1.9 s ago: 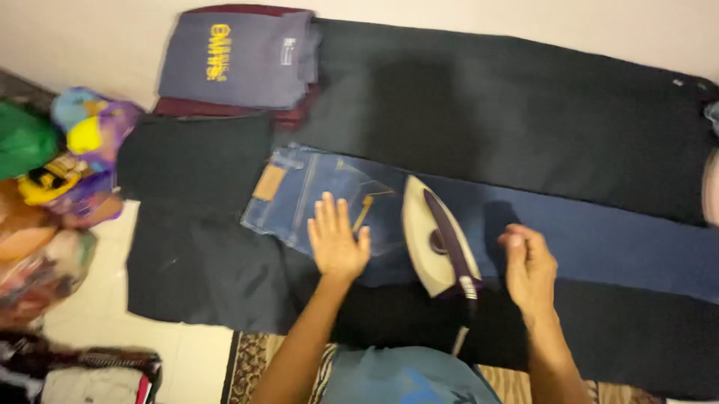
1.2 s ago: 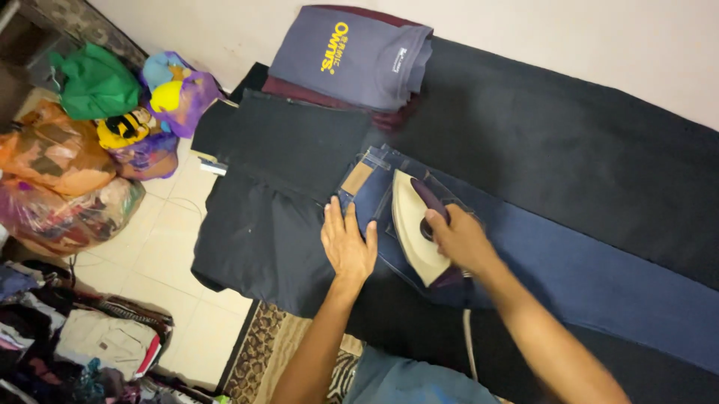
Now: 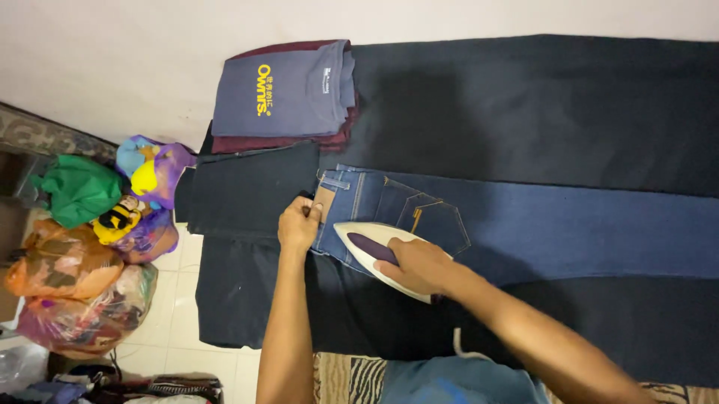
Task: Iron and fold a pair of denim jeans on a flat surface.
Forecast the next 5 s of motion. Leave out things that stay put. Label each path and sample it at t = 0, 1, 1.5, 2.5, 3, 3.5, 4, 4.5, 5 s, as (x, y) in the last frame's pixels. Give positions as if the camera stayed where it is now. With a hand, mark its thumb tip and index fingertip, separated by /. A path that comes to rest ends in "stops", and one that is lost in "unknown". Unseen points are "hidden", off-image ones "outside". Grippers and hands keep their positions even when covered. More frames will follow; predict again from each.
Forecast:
white and purple clothes iron: (390, 258) (398, 231) (460, 216) (375, 241) (503, 226) (494, 213) (494, 199) (494, 213) (627, 213)
left hand: (319, 209)/(316, 208) (322, 209)/(316, 209) (378, 211)/(356, 191) (336, 189)/(331, 168) (443, 219)/(431, 183) (443, 217)/(427, 185) (447, 220)/(412, 185) (444, 218)/(408, 184) (445, 214)/(408, 181)
right hand: (379, 265)/(395, 257) (391, 226)/(407, 227) (466, 201)/(480, 209) (372, 236)/(385, 233) (511, 215)/(524, 223) (494, 204)/(510, 213) (491, 201)/(512, 196) (496, 209)/(515, 206) (647, 196)/(669, 203)

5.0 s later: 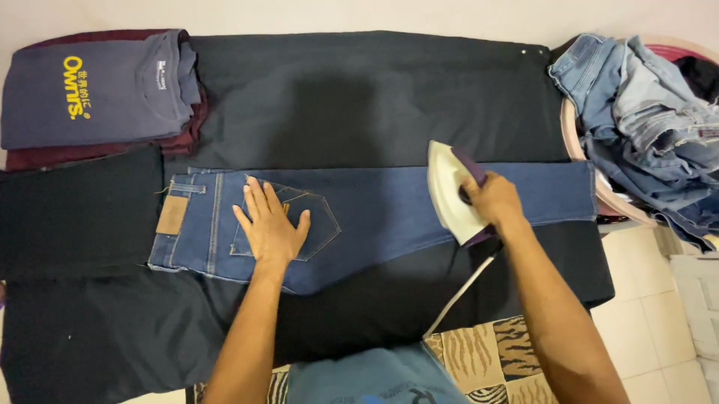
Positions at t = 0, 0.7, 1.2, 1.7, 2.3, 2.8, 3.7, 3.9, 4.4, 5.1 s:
white and purple clothes iron: (458, 194) (525, 189) (569, 199) (574, 215) (494, 208) (478, 222) (478, 222) (476, 217) (525, 216) (554, 267)
left hand: (307, 214)/(265, 184) (302, 215)/(261, 184) (308, 214)/(264, 186) (310, 214)/(264, 187) (308, 217)/(263, 189) (310, 217)/(261, 192) (311, 219)/(264, 192) (315, 217)/(268, 190) (311, 215)/(265, 189) (330, 277)/(309, 242)
right hand: (464, 178)/(481, 182) (543, 174)/(555, 179) (589, 183)/(601, 197) (590, 199)/(597, 221) (529, 204)/(531, 209) (589, 226)/(595, 227) (593, 193)/(601, 192) (480, 213)/(507, 194) (565, 202)/(574, 202) (581, 272)/(583, 262)

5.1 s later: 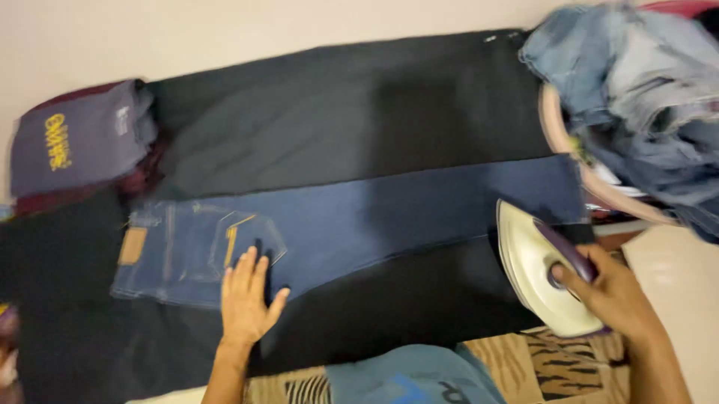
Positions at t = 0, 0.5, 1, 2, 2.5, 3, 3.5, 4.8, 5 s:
white and purple clothes iron: (549, 270) (369, 296) (427, 310) (608, 323) (628, 259) (542, 191) (561, 204) (413, 215) (409, 215)
dark blue denim jeans: (326, 229) (331, 229) (342, 223) (341, 223) (355, 229) (330, 236) (321, 234) (313, 236) (318, 240)
left hand: (285, 290)/(262, 257) (242, 276)/(239, 278) (286, 272)/(282, 257) (512, 172)/(511, 172) (522, 334)/(517, 329) (481, 329)/(478, 326) (452, 315)/(446, 306) (299, 263)/(302, 279) (305, 266)/(307, 281)
right hand: (559, 276)/(567, 264) (363, 317)/(352, 298) (426, 324)/(423, 305) (643, 327)/(644, 315) (661, 260)/(668, 252) (560, 171)/(559, 147) (577, 185)/(596, 184) (411, 213)/(421, 200) (406, 214)/(415, 201)

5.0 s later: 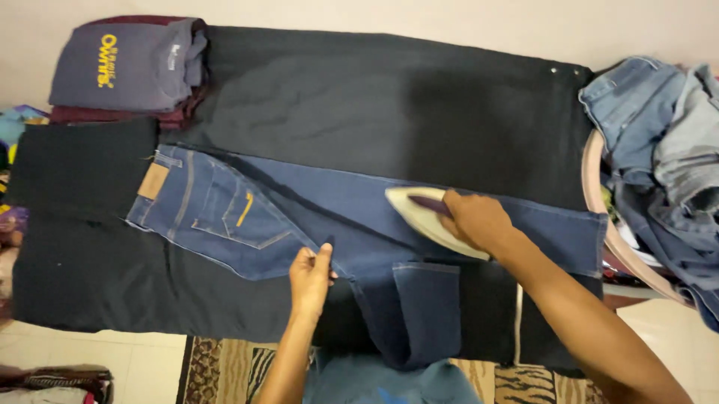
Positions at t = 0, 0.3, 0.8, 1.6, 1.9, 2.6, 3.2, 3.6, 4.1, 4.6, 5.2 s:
white and purple clothes iron: (438, 220) (422, 219) (364, 211) (326, 214) (304, 217) (248, 215) (166, 197) (168, 178) (171, 177) (246, 157) (339, 160)
dark blue denim jeans: (337, 220) (335, 223) (318, 227) (297, 232) (298, 247) (292, 253) (285, 239) (286, 240) (291, 240) (299, 237) (313, 237)
left hand: (326, 247)/(324, 262) (327, 245)/(326, 259) (331, 255)/(334, 263) (240, 235)/(251, 245) (236, 301)/(245, 292) (228, 314)/(239, 308) (224, 309)/(234, 303) (229, 313)/(239, 315) (235, 312)/(241, 323) (241, 306)/(247, 309) (246, 303)/(246, 296)
right hand: (442, 220)/(454, 209) (428, 223)/(439, 212) (373, 220)/(382, 206) (338, 226)/(347, 213) (314, 230)/(322, 217) (250, 227)/(265, 212) (159, 210)/(176, 198) (160, 184)/(178, 175) (165, 180)/(180, 165) (249, 149)/(270, 146) (339, 156)/(362, 157)

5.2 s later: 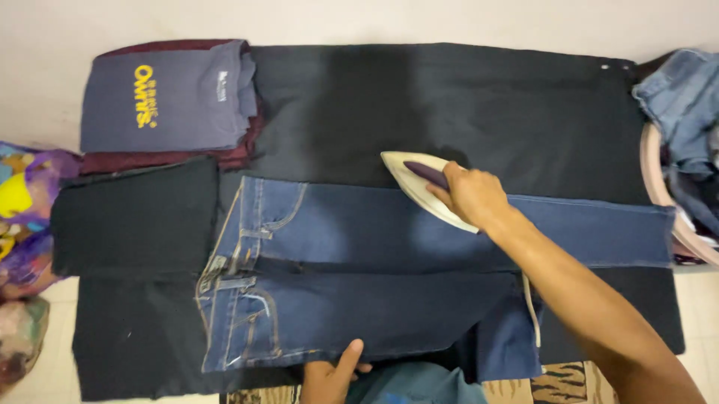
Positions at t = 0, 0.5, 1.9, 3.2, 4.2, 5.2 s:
white and purple clothes iron: (434, 189) (536, 193) outside stops
dark blue denim jeans: (404, 267) (406, 268) (447, 246) (439, 238) (410, 245) (399, 244)
left hand: (355, 346)/(345, 337) (351, 340)/(351, 341) (420, 302)/(412, 299) (382, 245)/(363, 212) (384, 254)/(366, 223) (528, 263)/(535, 220)
right hand: (431, 185)/(452, 182) (532, 190)/(559, 193) (703, 349)/(708, 344) outside (667, 240)/(671, 235) (667, 235)/(682, 248)

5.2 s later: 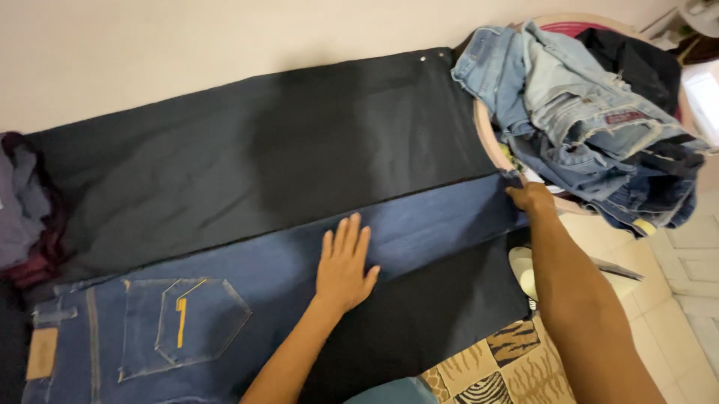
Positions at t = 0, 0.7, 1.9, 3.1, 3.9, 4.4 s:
dark blue denim jeans: (290, 281) (291, 281) (233, 306) (232, 309) (229, 320) (235, 322)
left hand: (376, 270)/(366, 228) (398, 258)/(387, 222) (220, 297)/(218, 291) (241, 296)/(235, 302) (246, 294)/(248, 297) (249, 305)/(238, 311)
right hand: (509, 189)/(527, 194) (508, 184)/(520, 179) (241, 361)/(235, 331) (333, 310)/(356, 304) (349, 323)/(368, 295) (354, 347)/(377, 308)

